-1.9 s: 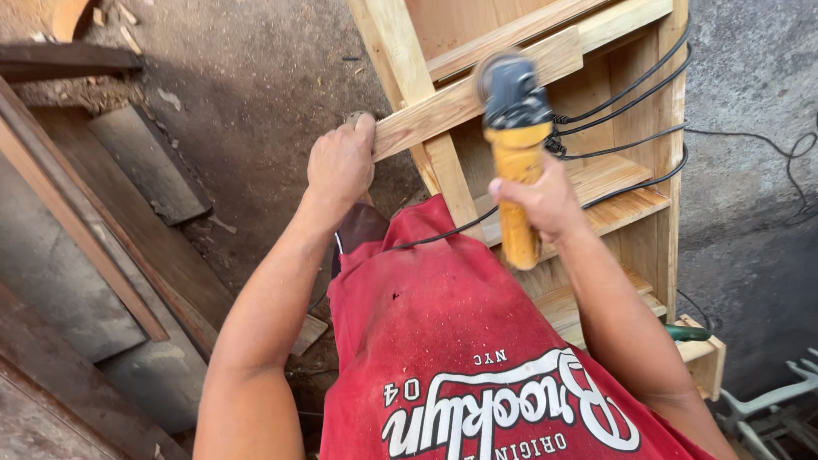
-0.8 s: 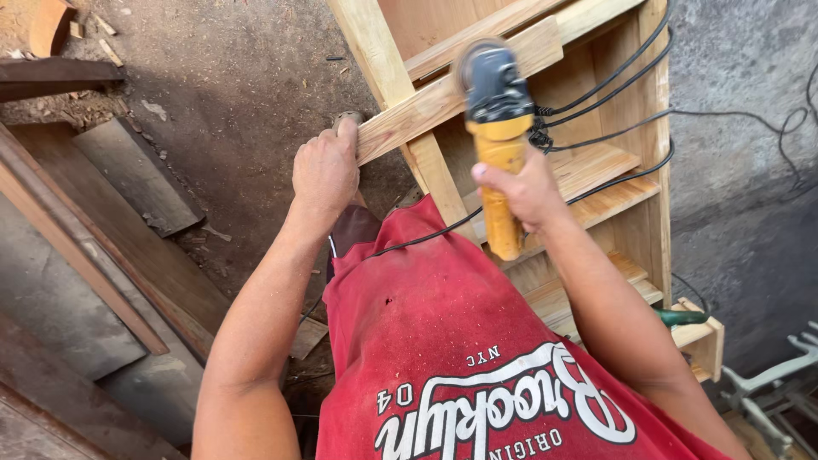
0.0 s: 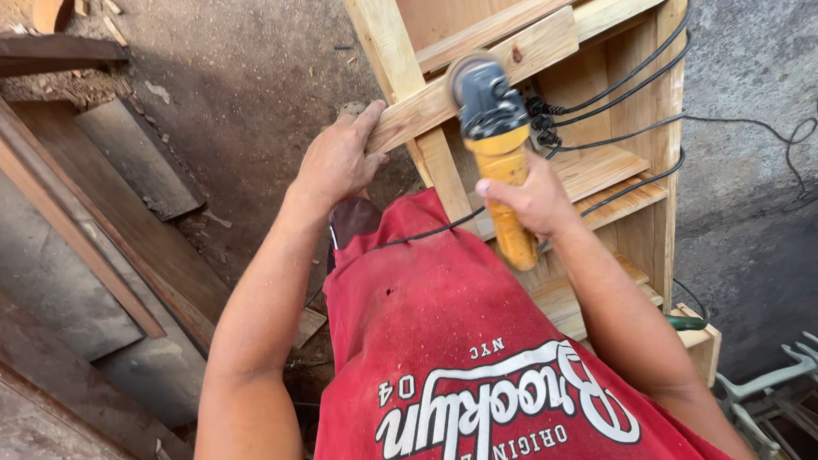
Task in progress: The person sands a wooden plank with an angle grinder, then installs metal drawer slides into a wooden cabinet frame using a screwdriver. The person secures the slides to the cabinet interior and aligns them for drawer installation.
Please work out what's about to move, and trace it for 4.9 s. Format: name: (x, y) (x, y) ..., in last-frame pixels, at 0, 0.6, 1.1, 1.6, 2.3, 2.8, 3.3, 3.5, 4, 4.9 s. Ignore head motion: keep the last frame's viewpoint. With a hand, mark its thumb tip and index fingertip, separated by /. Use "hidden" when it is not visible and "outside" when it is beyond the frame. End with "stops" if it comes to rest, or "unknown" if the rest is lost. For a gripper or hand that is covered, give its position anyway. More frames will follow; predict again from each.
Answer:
yellow angle grinder: (497, 153) (478, 152) (578, 90) (556, 107) (491, 138) (491, 134) (588, 84) (536, 138) (522, 134) (589, 100)
right hand: (481, 187)/(482, 168) (467, 183)/(468, 162) (553, 118)/(552, 114) (535, 134)/(536, 124) (477, 168)/(479, 154) (472, 166)/(478, 156) (568, 111)/(566, 103) (520, 172)/(521, 150) (501, 167)/(507, 153) (567, 122)/(565, 115)

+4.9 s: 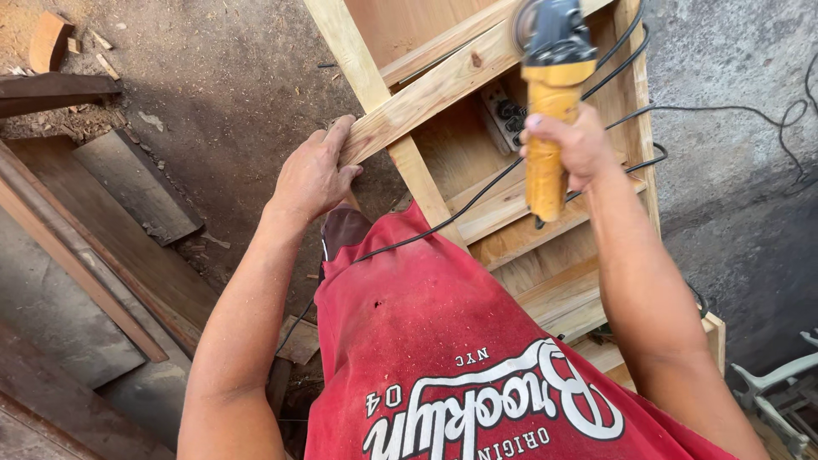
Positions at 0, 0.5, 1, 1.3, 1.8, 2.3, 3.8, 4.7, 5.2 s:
yellow angle grinder: (553, 96) (559, 93) (482, 140) (518, 120) (518, 129) (565, 98) (523, 124) (430, 180) (477, 145)
left hand: (360, 172)/(350, 118) (361, 173)/(351, 118) (360, 170)/(351, 115) (360, 171)/(350, 117) (362, 172)/(351, 115) (361, 171)/(351, 115) (362, 172)/(352, 119) (345, 169)/(330, 133) (344, 174)/(333, 138)
right hand: (534, 119)/(533, 112) (537, 120)/(532, 113) (464, 173)/(467, 151) (497, 153)/(499, 143) (499, 157)/(503, 143) (540, 125)/(540, 117) (510, 155)/(509, 140) (434, 220)/(422, 189) (463, 180)/(467, 161)

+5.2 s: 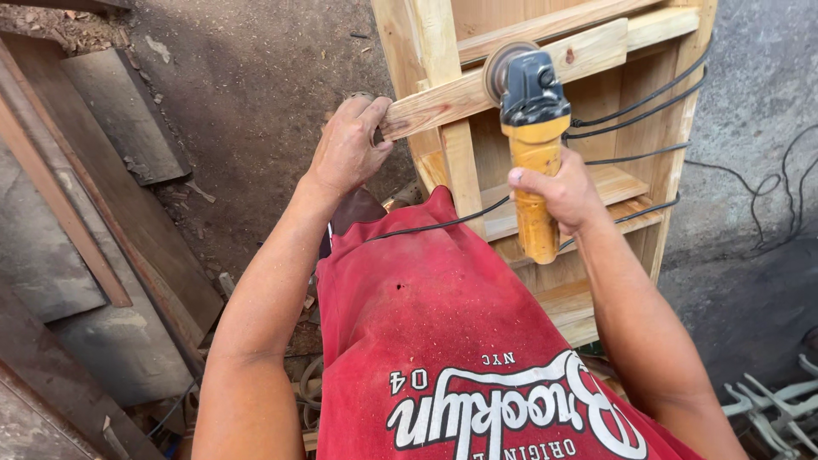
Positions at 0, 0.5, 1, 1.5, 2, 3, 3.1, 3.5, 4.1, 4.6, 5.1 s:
yellow angle grinder: (533, 143) (537, 130) (490, 170) (537, 151) (537, 153) (517, 147) (534, 141) (503, 153) (640, 113) (679, 91) (704, 128)
short pale wooden plank: (504, 80) (503, 81) (507, 78) (507, 80) (507, 80) (515, 72) (514, 72) (515, 71) (519, 71) (538, 68) (538, 68)
left hand: (388, 145)/(389, 104) (386, 145)/(389, 107) (387, 139)/(390, 106) (387, 143)/(392, 105) (383, 141)/(388, 109) (397, 136)/(392, 100) (399, 134)/(392, 97) (397, 137)/(395, 92) (403, 151)/(395, 85) (582, 261)/(631, 230) (586, 224)/(587, 189)
right hand: (513, 175)/(516, 158) (514, 163)/(516, 152) (480, 207)/(480, 180) (521, 183)/(523, 164) (522, 185)/(524, 169) (500, 179)/(503, 158) (514, 171)/(516, 157) (496, 185)/(494, 159) (633, 131)/(624, 120) (672, 140)/(653, 107) (710, 180)/(676, 115)

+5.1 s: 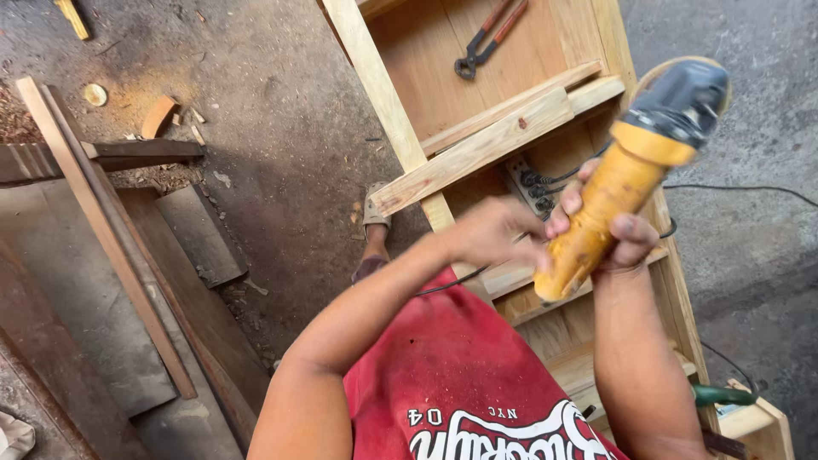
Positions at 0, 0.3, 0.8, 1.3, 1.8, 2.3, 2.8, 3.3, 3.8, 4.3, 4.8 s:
yellow angle grinder: (633, 172) (580, 132) (475, 87) (465, 89) (444, 83) (474, 95) (474, 95) hidden hidden hidden hidden
short pale wooden plank: (473, 152) (446, 157) (260, 225) (257, 208) (299, 207) (466, 405) outside outside outside outside (562, 403)
left hand: (545, 270)/(546, 239) (418, 193)/(425, 153) (259, 277)/(238, 240) (254, 257)/(236, 216) (277, 250)/(271, 202) (430, 376)/(438, 366) outside outside outside outside outside/(586, 458)
right hand: (620, 218)/(585, 170) (558, 173)/(555, 147) (467, 124)/(491, 87) (459, 123)/(479, 85) (451, 123)/(472, 73) outside outside outside outside outside outside

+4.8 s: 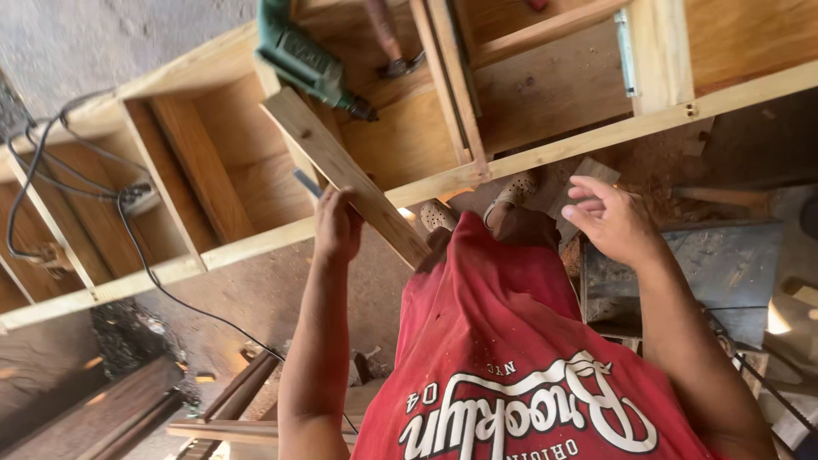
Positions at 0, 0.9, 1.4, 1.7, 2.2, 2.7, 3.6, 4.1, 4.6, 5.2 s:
short pale wooden plank: (345, 179) (262, 209) (258, 243) (258, 243) (258, 243) (258, 243) hidden hidden hidden hidden
wooden drawer: (537, 23) (537, 23) (537, 23) (537, 23) (537, 23) outside outside outside outside outside
left hand: (348, 195)/(359, 185) (267, 206)/(256, 198) (427, 120)/(418, 99) (465, 147)/(457, 119) (461, 90)/(453, 70) outside outside outside outside outside
right hand: (567, 213)/(573, 180) (656, 143)/(658, 117) (733, 63)/(747, 33) (719, 88)/(721, 67) (722, 81)/(729, 60) outside outside outside outside outside

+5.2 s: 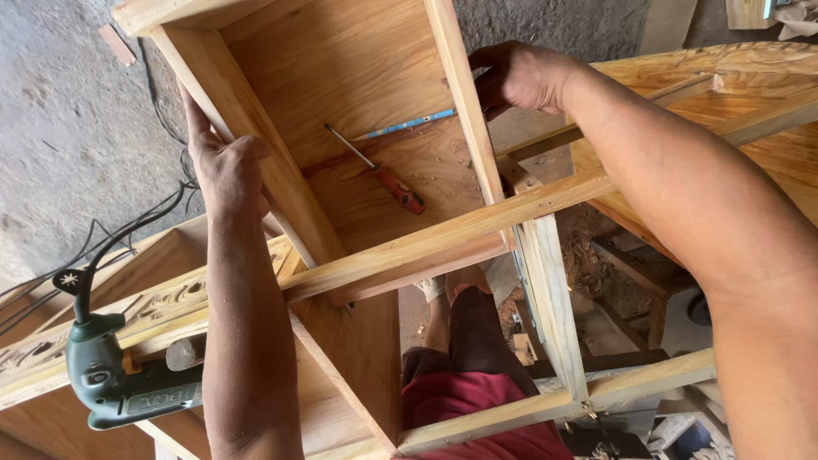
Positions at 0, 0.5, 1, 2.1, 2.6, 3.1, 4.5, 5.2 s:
wooden drawer: (345, 121) (358, 121) (367, 128) (362, 110) (318, 74) (322, 123) (602, 274) (620, 241)
left hand: (260, 152)/(181, 66) (261, 153)/(183, 66) (266, 153)/(188, 68) (224, 105)/(174, 39) unknown
right hand: (460, 111)/(448, 79) (466, 94)/(462, 64) (507, 99)/(497, 91) (501, 65)/(490, 62) (491, 61)/(480, 46) (525, 106)/(510, 52) (687, 353)/(687, 311) (701, 298)/(719, 266)

